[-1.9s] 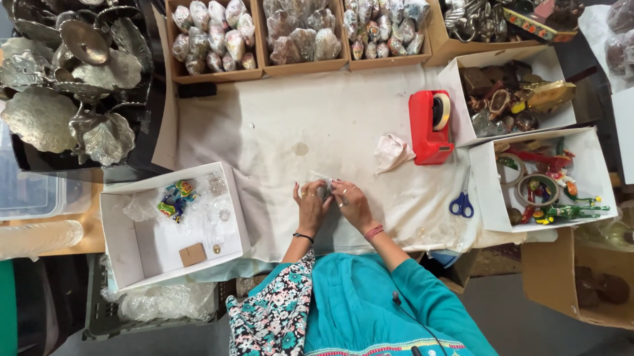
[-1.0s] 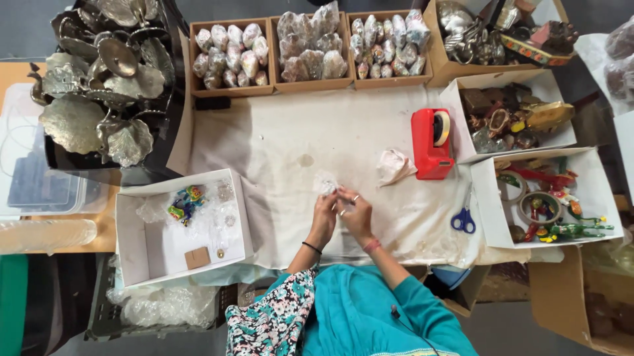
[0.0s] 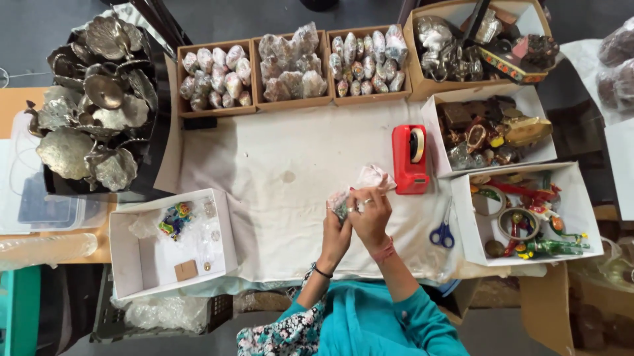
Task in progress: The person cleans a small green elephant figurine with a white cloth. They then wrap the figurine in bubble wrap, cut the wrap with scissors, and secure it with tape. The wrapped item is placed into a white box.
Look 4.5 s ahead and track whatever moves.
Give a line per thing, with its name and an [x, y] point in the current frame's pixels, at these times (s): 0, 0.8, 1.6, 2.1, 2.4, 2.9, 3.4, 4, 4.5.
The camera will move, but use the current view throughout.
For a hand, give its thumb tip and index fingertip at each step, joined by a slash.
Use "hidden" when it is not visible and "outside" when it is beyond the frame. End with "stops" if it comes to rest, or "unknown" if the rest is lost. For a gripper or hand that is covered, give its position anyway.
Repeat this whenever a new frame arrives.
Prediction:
bubble-wrapped green elephant figurine: [340, 205] [328, 207] [331, 212] [325, 213] [330, 216] [323, 215] [324, 217] [321, 225] [319, 217]
left hand: [349, 214]/[341, 194] [339, 218]/[339, 204] [345, 221]/[342, 206] [338, 219]/[331, 202] [340, 225]/[337, 204] [332, 220]/[321, 200] [335, 226]/[327, 200] [332, 226]/[317, 197] [326, 224]/[326, 202]
right hand: [353, 193]/[353, 193] [341, 201]/[343, 188] [342, 201]/[340, 191] [337, 210]/[333, 201] [337, 209]/[334, 191] [335, 211]/[329, 205] [332, 217]/[333, 211] [329, 223]/[320, 220] [328, 235]/[317, 221]

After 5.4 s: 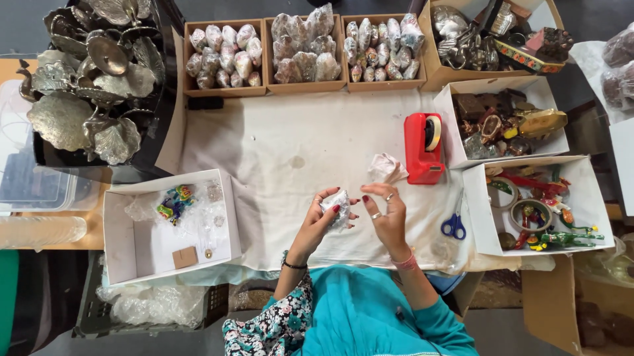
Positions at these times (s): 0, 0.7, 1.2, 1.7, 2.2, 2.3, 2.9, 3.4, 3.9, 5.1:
bubble-wrapped green elephant figurine: [337, 208] [335, 207] [332, 208] [332, 209] [334, 209] [334, 208] [332, 209] [333, 213] [322, 209] [337, 132]
strip of clear tape: hidden hidden [434, 158] [433, 180] [390, 206] [373, 209] [335, 210] hidden hidden hidden
left hand: [334, 206]/[337, 190] [329, 203]/[322, 182] [328, 205]/[319, 186] [328, 207]/[319, 186] [332, 210]/[323, 186] [334, 211]/[324, 187] [338, 219]/[332, 202] [337, 224]/[326, 196] [311, 205]/[313, 189] [330, 137]/[327, 133]
right hand: [364, 198]/[364, 190] [444, 161]/[444, 160] [440, 166]/[437, 166] [430, 178]/[428, 181] [393, 200]/[390, 198] [378, 203]/[375, 202] [339, 213]/[342, 215] [338, 215]/[351, 201] [347, 225]/[347, 208] [346, 143]/[345, 133]

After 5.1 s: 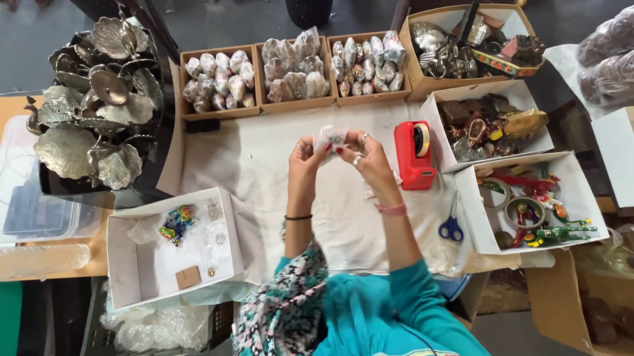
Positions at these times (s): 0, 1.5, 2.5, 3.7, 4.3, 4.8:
bubble-wrapped green elephant figurine: [331, 140] [336, 157] [333, 167] [326, 173] stops
left hand: [324, 146]/[321, 142] [331, 154]/[339, 147] [324, 160]/[339, 147] [320, 165]/[325, 162] [320, 164]/[327, 158] [318, 166]/[324, 157]
right hand: [340, 150]/[339, 141] [346, 149]/[345, 147] [338, 155]/[336, 153] [329, 164]/[332, 162] stops

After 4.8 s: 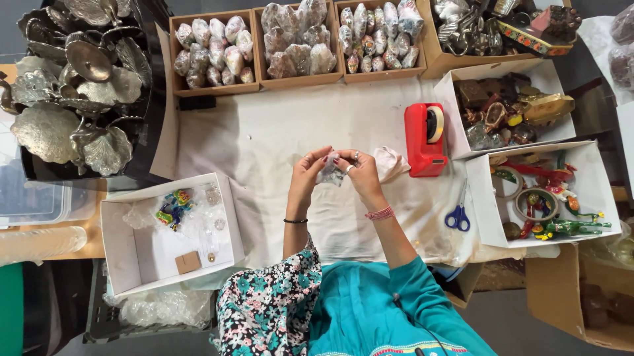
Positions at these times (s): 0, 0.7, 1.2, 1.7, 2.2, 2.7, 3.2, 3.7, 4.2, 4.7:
bubble-wrapped green elephant figurine: [331, 169] [326, 164] [319, 159] [323, 158] [318, 156] [306, 157] [309, 158] [317, 159] [341, 163] [340, 165]
strip of clear tape: hidden hidden hidden hidden hidden hidden [441, 161] [428, 178] [346, 162] hidden
left hand: [323, 159]/[329, 148] [324, 162]/[324, 144] [315, 159]/[318, 140] [319, 157]/[323, 145] [314, 156]/[315, 145] [301, 157]/[302, 145] [305, 159]/[305, 145] [314, 159]/[315, 147] [341, 165]/[342, 150] [344, 169]/[344, 151]
right hand: [337, 160]/[334, 154] [339, 159]/[332, 152] [328, 170]/[324, 156] [330, 169]/[327, 160] [416, 142]/[425, 136] [442, 152]/[435, 151] [443, 167]/[441, 168] [425, 180]/[425, 176] [348, 171]/[346, 158] [350, 164]/[357, 159]

